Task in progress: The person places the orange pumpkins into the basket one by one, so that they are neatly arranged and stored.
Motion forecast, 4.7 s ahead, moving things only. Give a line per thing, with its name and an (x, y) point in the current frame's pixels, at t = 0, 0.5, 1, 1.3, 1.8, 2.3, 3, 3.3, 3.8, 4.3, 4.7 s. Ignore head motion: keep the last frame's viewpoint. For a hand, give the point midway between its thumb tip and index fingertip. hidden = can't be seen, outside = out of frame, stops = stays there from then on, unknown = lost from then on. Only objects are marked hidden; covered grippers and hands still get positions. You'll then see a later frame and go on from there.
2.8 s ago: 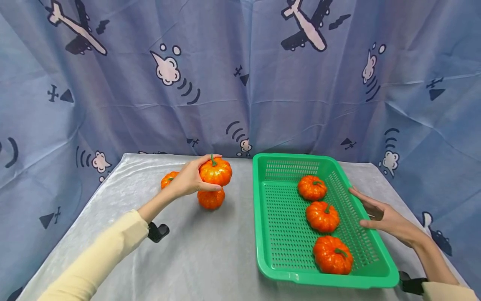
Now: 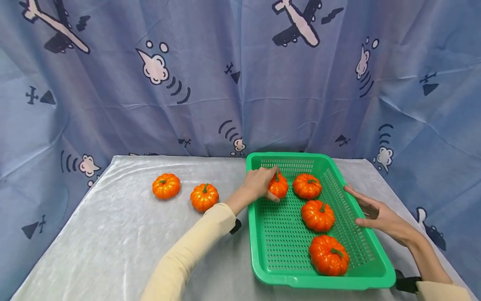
small orange pumpkin: (276, 186) (273, 192) (272, 191) (267, 191) stops
small orange pumpkin: (204, 198) (204, 198) (204, 198) (204, 198) (204, 198) (204, 198) (204, 198) (204, 198) (210, 192) (208, 180) (215, 180)
left hand: (287, 187) (283, 190) (281, 186) (282, 173) (229, 187) (202, 205) (210, 197) (214, 195) (223, 191) (221, 178) (230, 179)

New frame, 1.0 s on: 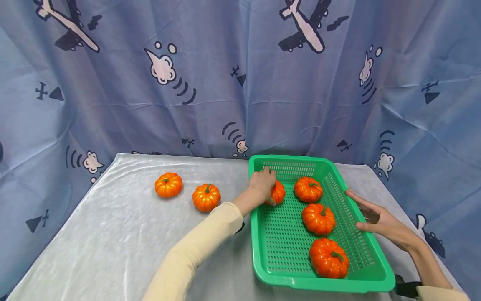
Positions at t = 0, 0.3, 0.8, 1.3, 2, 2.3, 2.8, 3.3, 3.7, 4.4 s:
small orange pumpkin: (207, 198) (207, 198) (207, 198) (207, 198) (207, 198) (207, 198) (213, 192) (211, 180) (219, 180) (240, 185)
left hand: (283, 188) (284, 175) (232, 188) (205, 204) (212, 198) (216, 195) (225, 192) (224, 179) (233, 180) (253, 185)

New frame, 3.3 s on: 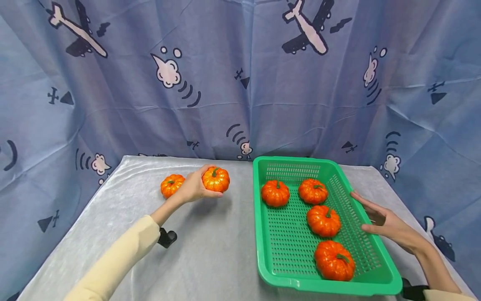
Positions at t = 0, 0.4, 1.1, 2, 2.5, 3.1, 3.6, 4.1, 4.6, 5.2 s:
small orange pumpkin: (216, 181) (223, 181) (244, 185) (287, 199) (293, 205) (292, 216) (287, 222) (284, 226) (283, 225) (279, 223)
left hand: (228, 180) (237, 181) (257, 186) (299, 201) (305, 206) (302, 215) (296, 224) (293, 224) (290, 222) (282, 193)

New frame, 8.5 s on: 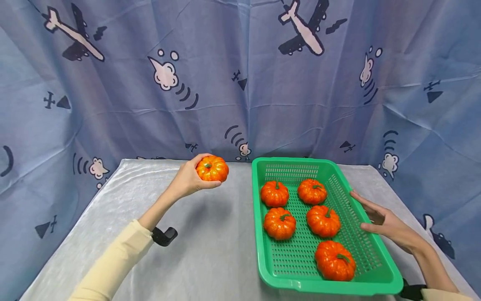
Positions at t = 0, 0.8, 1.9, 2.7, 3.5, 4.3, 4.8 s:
small orange pumpkin: (212, 171) (251, 194) (287, 219) (295, 235) (297, 253) (293, 261) (291, 263)
left hand: (226, 170) (264, 195) (300, 218) (307, 236) (308, 255) (304, 256) (302, 256)

